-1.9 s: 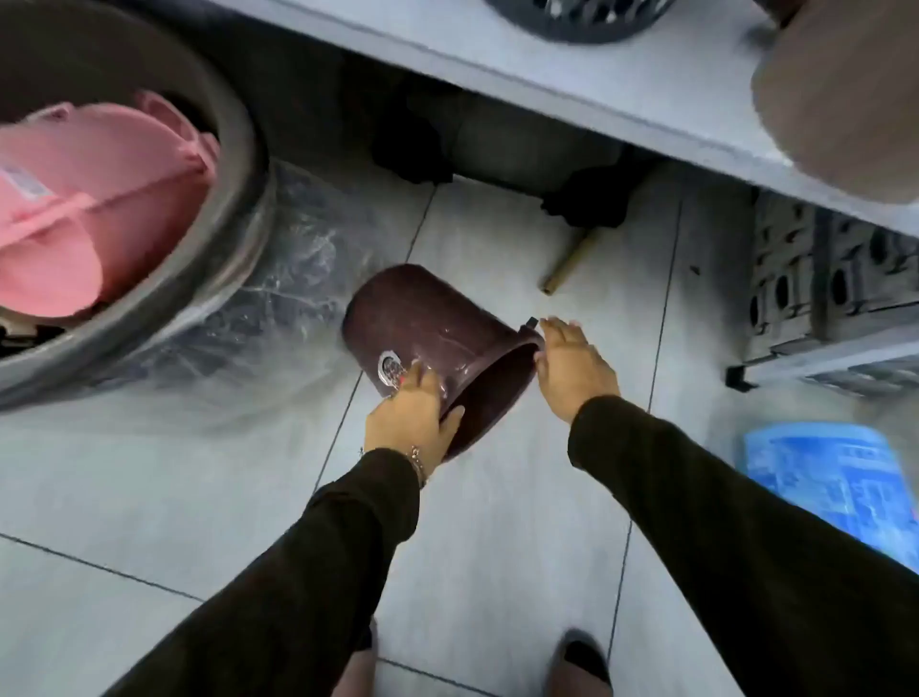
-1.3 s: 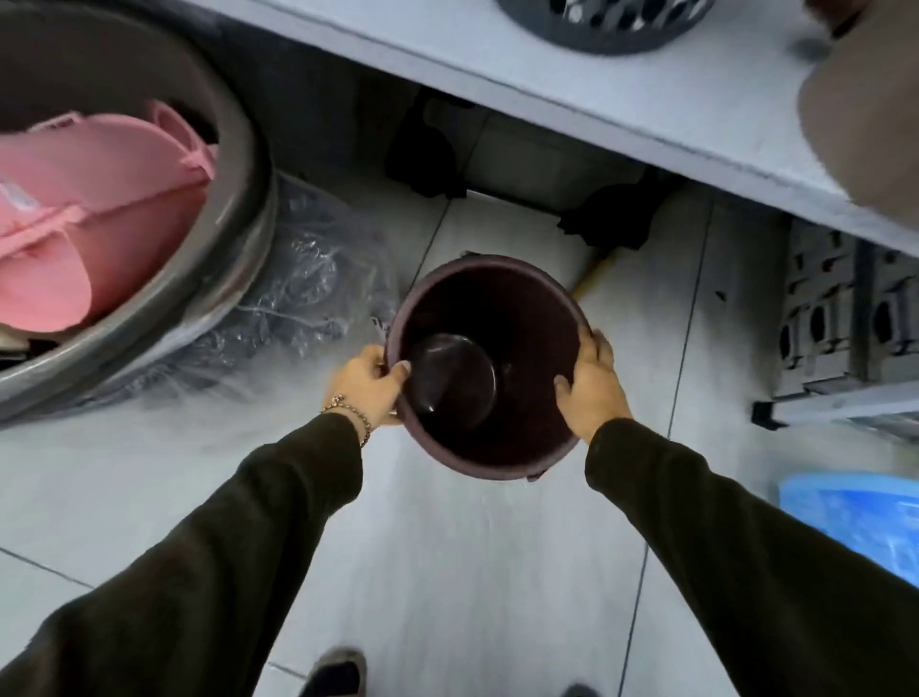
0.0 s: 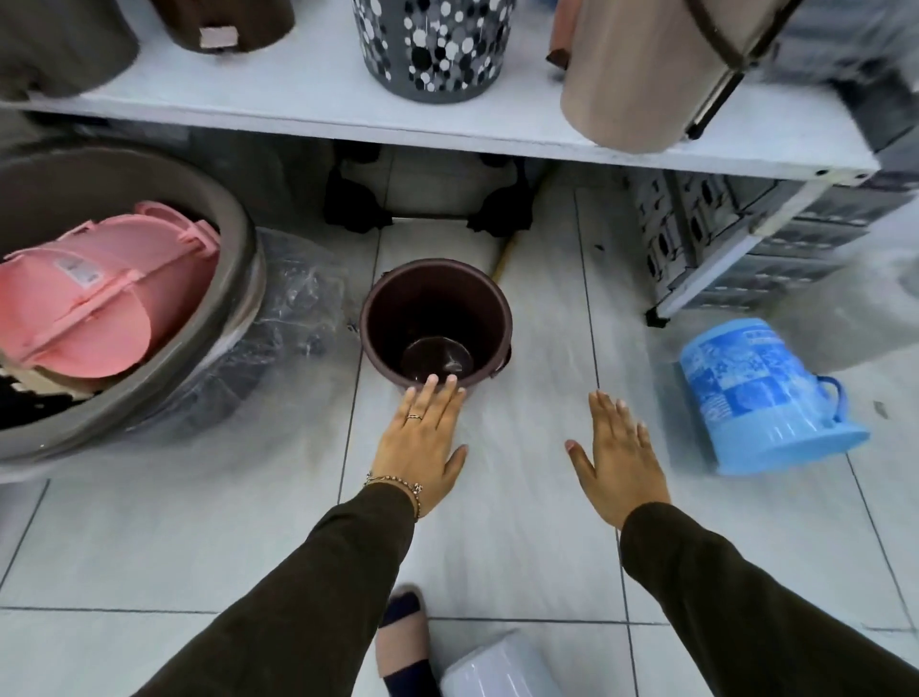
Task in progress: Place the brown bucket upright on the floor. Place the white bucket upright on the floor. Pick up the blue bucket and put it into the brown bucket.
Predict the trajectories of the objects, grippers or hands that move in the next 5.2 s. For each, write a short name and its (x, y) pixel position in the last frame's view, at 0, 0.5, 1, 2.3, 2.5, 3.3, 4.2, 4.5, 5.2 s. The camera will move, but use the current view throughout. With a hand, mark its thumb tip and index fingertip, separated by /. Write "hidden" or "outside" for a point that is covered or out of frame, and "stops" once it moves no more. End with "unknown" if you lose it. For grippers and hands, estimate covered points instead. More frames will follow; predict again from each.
white plastic bucket: (500, 671) (500, 671) (463, 651) (565, 522) stops
blue patterned bucket: (765, 398) (765, 398) (765, 398) (765, 398) (765, 398) (733, 398) (679, 361) (677, 363) (663, 298)
left hand: (469, 448)/(458, 393) outside/(512, 686) outside (550, 492)/(538, 447) (604, 461)/(600, 412) (729, 458)/(709, 434) (649, 370)/(632, 360) (651, 355)/(628, 347) (600, 338)/(560, 293)
right hand: (574, 447)/(599, 402) outside outside (651, 527)/(690, 504) (714, 496)/(753, 469) (821, 451)/(809, 421) (760, 369)/(767, 338) (753, 355)/(753, 365) (761, 265)/(758, 241)

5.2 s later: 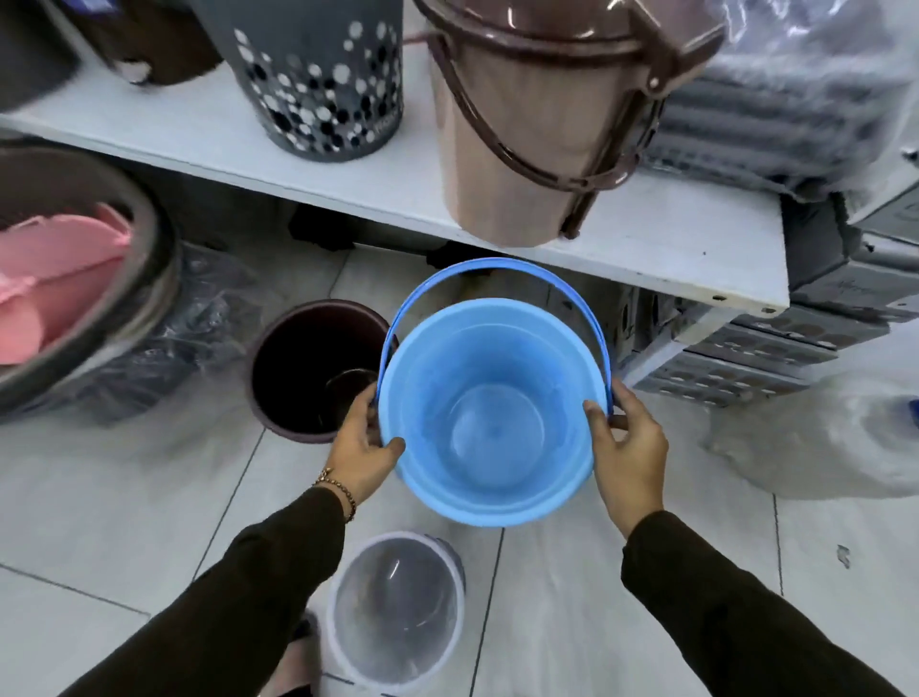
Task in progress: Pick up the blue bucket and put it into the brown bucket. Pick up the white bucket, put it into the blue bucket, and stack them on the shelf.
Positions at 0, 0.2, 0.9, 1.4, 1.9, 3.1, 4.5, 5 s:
brown plastic bucket: (319, 371) (319, 371) (319, 371) (319, 371) (319, 371) (319, 371) (399, 394) (403, 400)
white plastic bucket: (398, 609) (398, 609) (398, 609) (398, 609) (398, 609) (311, 338) (309, 406) (280, 416)
blue patterned bucket: (492, 411) (370, 359) (280, 366) (282, 390) (276, 409) (276, 409) (306, 397) (271, 410)
left hand: (397, 444)/(375, 386) (266, 406)/(231, 344) (215, 396)/(207, 363) (231, 414)/(220, 378) (292, 539)/(288, 491) (232, 423)/(225, 393) (243, 435)/(230, 399) (176, 458)/(169, 400)
right hand: (586, 404)/(603, 373) (464, 335)/(485, 300) (365, 370)/(371, 350) (349, 413)/(379, 386) (407, 563)/(451, 528) (337, 388)/(382, 383) (330, 434)/(370, 431) (299, 465)/(347, 458)

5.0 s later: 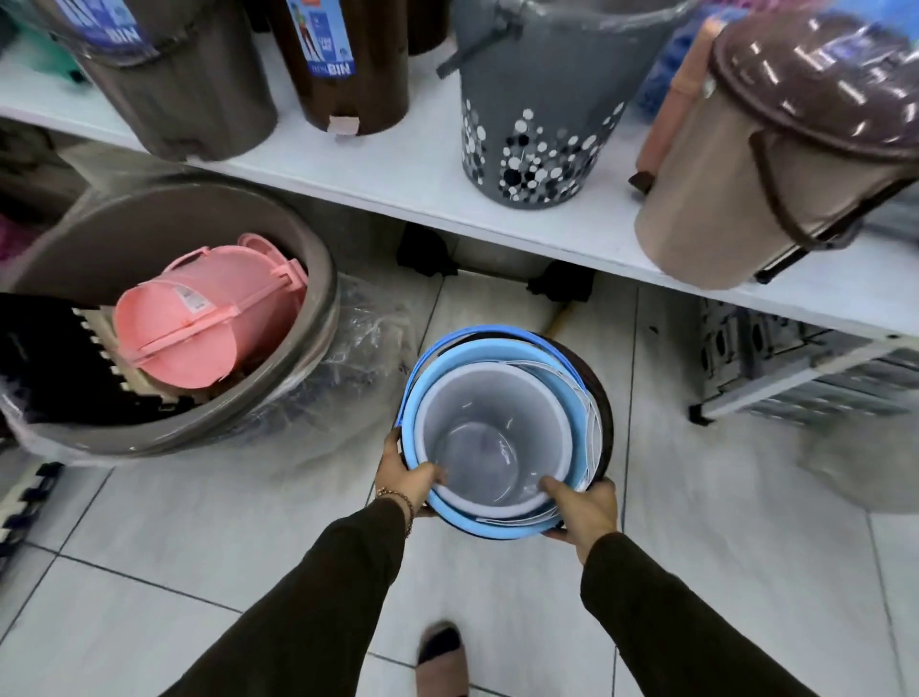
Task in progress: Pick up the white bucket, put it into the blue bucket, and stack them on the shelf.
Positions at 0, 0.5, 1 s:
brown plastic bucket: (599, 424) outside hidden
white plastic bucket: (492, 438) (555, 287) outside
blue patterned bucket: (500, 434) (609, 247) hidden
left hand: (443, 478)/(410, 425) (431, 389)/(351, 234) unknown
right hand: (539, 484)/(568, 478) (755, 405)/(794, 381) unknown

